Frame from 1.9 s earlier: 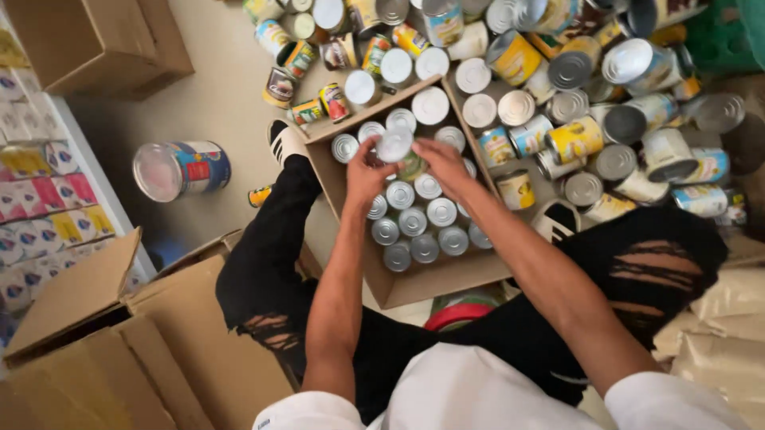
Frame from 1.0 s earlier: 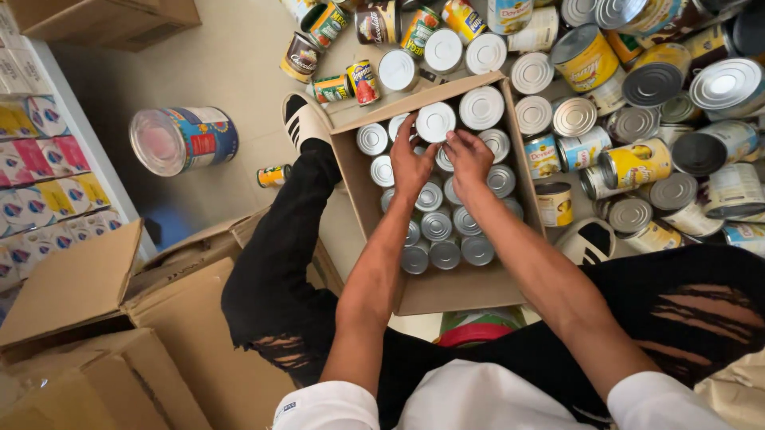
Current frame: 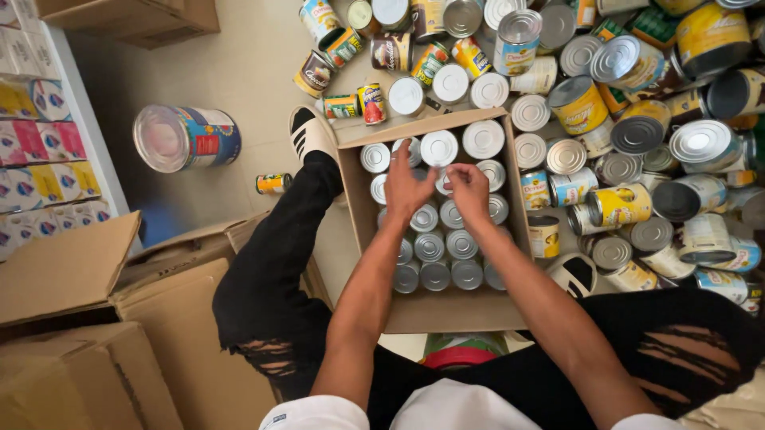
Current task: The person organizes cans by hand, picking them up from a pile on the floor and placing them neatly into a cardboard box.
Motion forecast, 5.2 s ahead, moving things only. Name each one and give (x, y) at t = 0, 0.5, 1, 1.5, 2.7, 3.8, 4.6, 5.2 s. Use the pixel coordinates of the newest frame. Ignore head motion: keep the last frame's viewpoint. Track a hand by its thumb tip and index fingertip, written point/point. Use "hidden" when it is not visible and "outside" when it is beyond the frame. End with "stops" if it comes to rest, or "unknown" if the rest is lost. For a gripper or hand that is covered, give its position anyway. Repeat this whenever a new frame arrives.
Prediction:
green-label can with silver lid: hidden hidden (390, 1) (394, 14) (439, 166) (404, 164) (401, 158) (399, 159)
left hand: (436, 170)/(406, 141) (382, 104)/(374, 91) (394, 22)/outside (398, 22)/outside (435, 173)/(415, 138) (405, 180)/(383, 154) (412, 177)/(377, 147) (498, 193)/(494, 170)
right hand: (448, 168)/(450, 166) (461, 102)/(464, 96) (404, 40)/(405, 21) (405, 29)/(407, 13) (456, 168)/(453, 146) (420, 183)/(422, 160) (429, 189)/(432, 169) (478, 224)/(476, 219)

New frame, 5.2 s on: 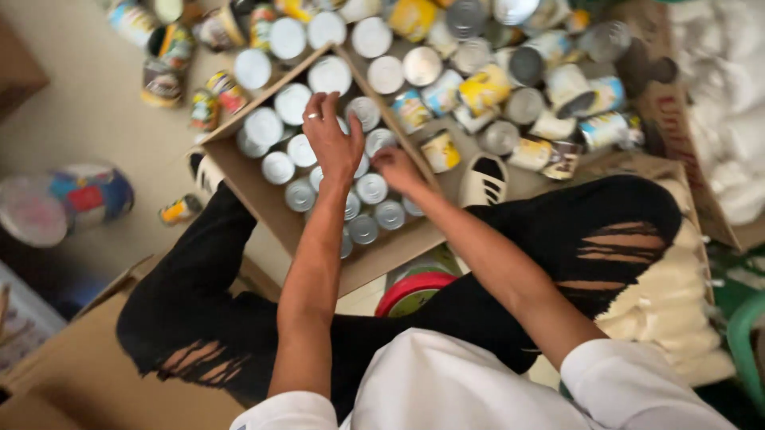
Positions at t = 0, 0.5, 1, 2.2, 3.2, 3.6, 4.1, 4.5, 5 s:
yellow and green can: hidden hidden hidden outside outside outside (137, 8) (177, 4) (255, 100)
left hand: (350, 114)/(333, 93) (409, 111)/(403, 97) (396, 124)/(399, 108) (251, 27)/(243, 27) outside (145, 8)/outside (162, 24)/outside (204, 28)/outside (277, 114)/(238, 86)
right hand: (375, 160)/(372, 157) (385, 159)/(382, 154) (389, 164)/(385, 155) (311, 33)/outside outside outside outside (262, 52)/(260, 40) (301, 114)/(297, 100)

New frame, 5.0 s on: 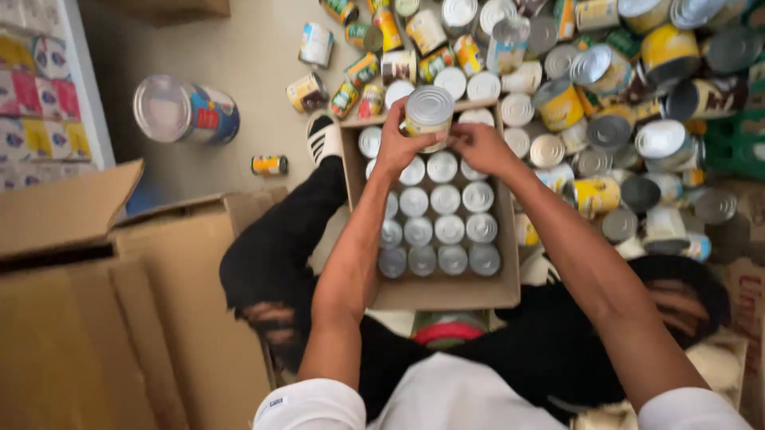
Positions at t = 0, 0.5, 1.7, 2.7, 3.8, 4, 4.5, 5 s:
yellow and green can: (428, 117) (453, 194) (397, 198) (367, 161) (365, 148) (368, 145) stops
left hand: (440, 137)/(417, 99) (425, 174)/(431, 185) (390, 199)/(375, 185) (376, 174)/(346, 158) (376, 163)/(353, 155) (370, 157)/(359, 154) (384, 151)/(393, 166) (396, 42)/(387, 45)
right hand: (449, 144)/(448, 131) (453, 198)/(452, 181) (405, 178)/(400, 179) (382, 174)/(387, 155) (389, 160)/(382, 158) (394, 155)/(387, 158) (396, 139)/(393, 145) (452, 64)/(457, 59)

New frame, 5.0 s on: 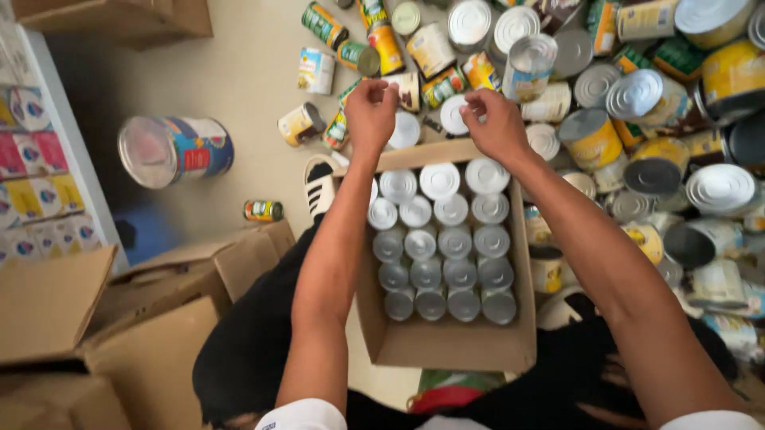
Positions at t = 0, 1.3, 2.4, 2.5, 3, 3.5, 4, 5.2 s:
green and white label can: (359, 57) outside (456, 233) (462, 239) (493, 227) (500, 213) (502, 210) (499, 220)
left hand: (393, 84)/(384, 85) outside (464, 252)/(448, 210) (471, 261)/(455, 216) (491, 255)/(481, 214) (496, 238)/(486, 200) (498, 233)/(482, 196) (378, 32)/(371, 27)
right hand: (462, 107)/(469, 98) outside (472, 258)/(474, 217) (472, 269)/(476, 225) (494, 250)/(500, 213) (496, 240)/(502, 208) (495, 234)/(501, 212) (450, 79)/(461, 48)

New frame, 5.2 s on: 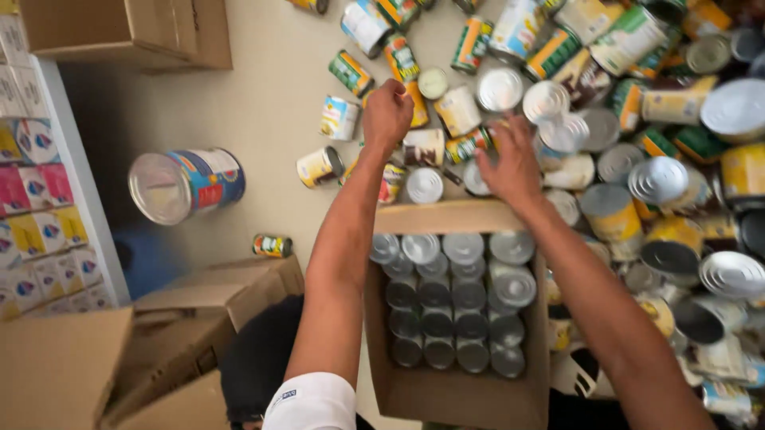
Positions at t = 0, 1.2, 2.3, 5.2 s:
green and yellow label can: hidden outside (447, 157) (447, 157)
pale-label can with silver lid: hidden outside (495, 121) (495, 121)
left hand: (409, 98)/(401, 92) outside outside outside
right hand: (478, 153)/(491, 125) outside (543, 51)/outside (556, 41)/(591, 19)

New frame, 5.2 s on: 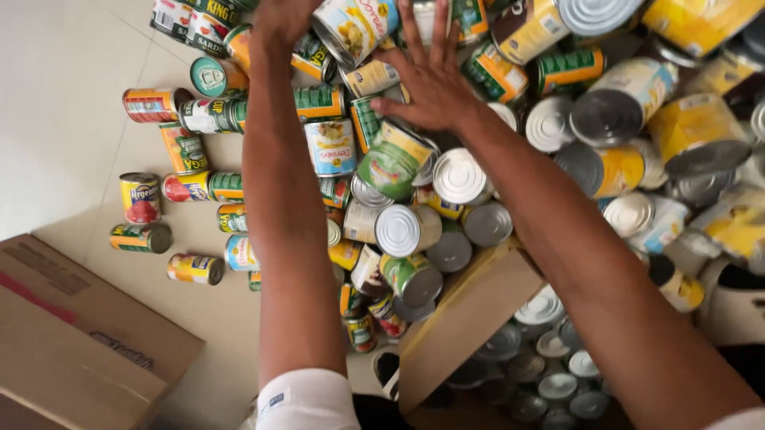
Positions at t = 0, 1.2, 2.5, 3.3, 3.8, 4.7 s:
open cardboard box of cans: (526, 352) (556, 389) (563, 374) (563, 374) (563, 374) (571, 381)
green and white label can: (569, 342) (569, 342) (565, 323) stops
large green-label can: (394, 160) (467, 280) (522, 343) (498, 327) (501, 336) (535, 355)
left hand: outside (416, 302)/(453, 334) (561, 397)/(538, 346) (544, 386)/(544, 344) (546, 388)/(548, 344) (480, 334)/(482, 288)
right hand: (374, 105)/(381, 54) (589, 313)/(601, 302) (564, 329)/(572, 315) (512, 337)/(514, 323) (510, 338)/(511, 324) (714, 413)/(744, 429)

